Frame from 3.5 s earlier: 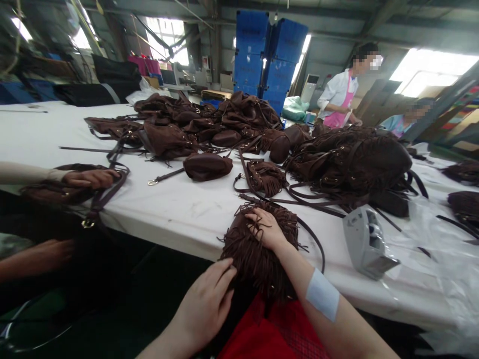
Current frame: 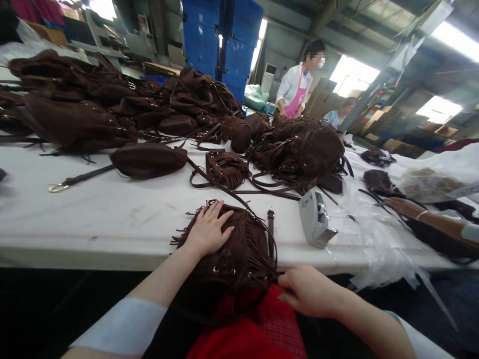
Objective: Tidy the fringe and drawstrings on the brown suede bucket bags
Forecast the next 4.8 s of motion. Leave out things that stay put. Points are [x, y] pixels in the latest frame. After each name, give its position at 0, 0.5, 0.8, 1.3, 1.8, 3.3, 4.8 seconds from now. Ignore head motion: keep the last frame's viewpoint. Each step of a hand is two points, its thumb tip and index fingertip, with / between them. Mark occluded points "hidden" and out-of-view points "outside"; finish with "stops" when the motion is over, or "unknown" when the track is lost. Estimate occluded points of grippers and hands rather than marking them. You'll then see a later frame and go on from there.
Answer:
right hand: [286, 299]/[291, 300] [250, 267]/[241, 261] [290, 299]/[291, 302] [248, 266]/[239, 255] [276, 300]/[264, 291] [270, 262]/[257, 247] unknown

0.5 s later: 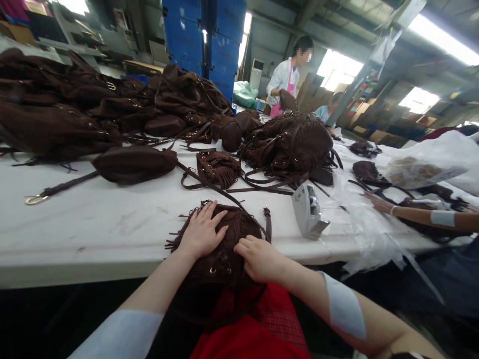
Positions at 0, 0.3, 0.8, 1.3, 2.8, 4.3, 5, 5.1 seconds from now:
large brown fringed suede bucket bag: [221, 249] [228, 248] [222, 248] [226, 247] [224, 248] [223, 258] [207, 267] [209, 267]
left hand: [226, 225]/[226, 211] [226, 226]/[227, 212] [226, 227]/[227, 212] [226, 226]/[227, 212] [224, 225]/[226, 212] [219, 229]/[226, 216] [126, 337]/[139, 338] [168, 272]/[176, 269]
right hand: [247, 263]/[238, 259] [287, 291]/[288, 294] [245, 264]/[236, 253] [273, 293]/[261, 286] [266, 258]/[252, 243] unknown

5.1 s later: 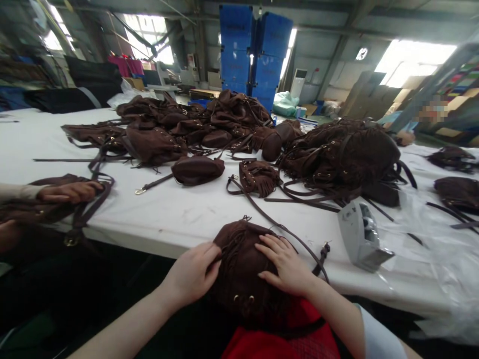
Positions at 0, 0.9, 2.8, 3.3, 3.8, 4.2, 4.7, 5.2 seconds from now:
large brown fringed suede bucket bag: [245, 269] [246, 263] hidden [351, 152] stops
small brown fringed suede bucket bag: [259, 177] [259, 177] [259, 177] [256, 194] [253, 216] [250, 223] [257, 230] [263, 234]
left hand: [216, 263]/[222, 262] [212, 289]/[227, 279] unknown

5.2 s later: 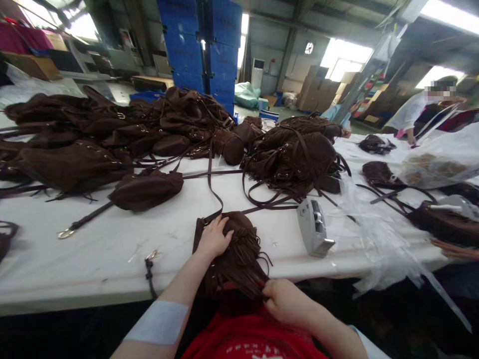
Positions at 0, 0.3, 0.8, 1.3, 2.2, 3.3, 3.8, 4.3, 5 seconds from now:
small brown fringed suede bucket bag: [231, 251] [235, 260] [233, 243] [240, 246] [232, 268] [238, 248] [246, 234] [244, 232] [242, 231]
left hand: [230, 231]/[227, 219] [235, 233]/[231, 220] [233, 237]/[230, 222] [249, 235]/[247, 225] [214, 318]/[224, 319] [224, 272]/[221, 279] [231, 251]/[236, 237] [230, 285]/[233, 292] [247, 253]/[251, 252]
right hand: [269, 303]/[267, 312] [280, 313]/[279, 318] unknown

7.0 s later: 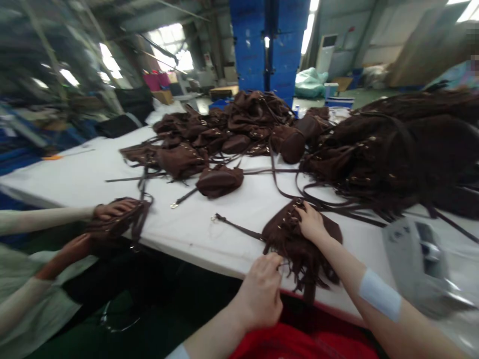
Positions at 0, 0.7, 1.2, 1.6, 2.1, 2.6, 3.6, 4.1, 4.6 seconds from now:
small brown fringed suede bucket bag: [299, 239] [299, 237] [302, 239] [299, 237] [297, 237] [293, 236] [291, 239] [304, 241] [293, 247]
left hand: [278, 293]/[284, 283] [277, 325]/[268, 333] [275, 246]/[285, 234] [280, 246]/[282, 250] [253, 293]/[265, 293] [263, 303]/[271, 297] [274, 322]/[277, 337] [284, 235]/[288, 227] [286, 230]/[284, 228]
right hand: [296, 215]/[294, 207] [270, 222]/[268, 215] [286, 218]/[286, 205] [289, 224]/[287, 212] [289, 224]/[287, 213] [289, 223]/[288, 211] [286, 227]/[283, 214] [304, 262]/[304, 258] [323, 304]/[319, 310]

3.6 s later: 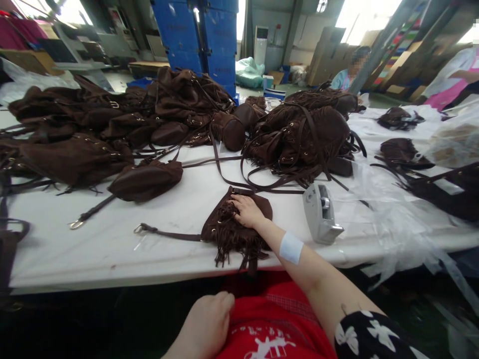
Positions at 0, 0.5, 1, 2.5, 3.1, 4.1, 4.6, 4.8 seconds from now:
left hand: [223, 307]/[227, 320] [225, 223]/[230, 215] [230, 218]/[229, 217] stops
right hand: [232, 214]/[229, 203] [246, 242]/[247, 238] [265, 271]/[263, 277] [316, 308]/[317, 309] [263, 280]/[256, 278] [326, 271]/[321, 261] [253, 271]/[247, 268] [275, 297]/[263, 295]

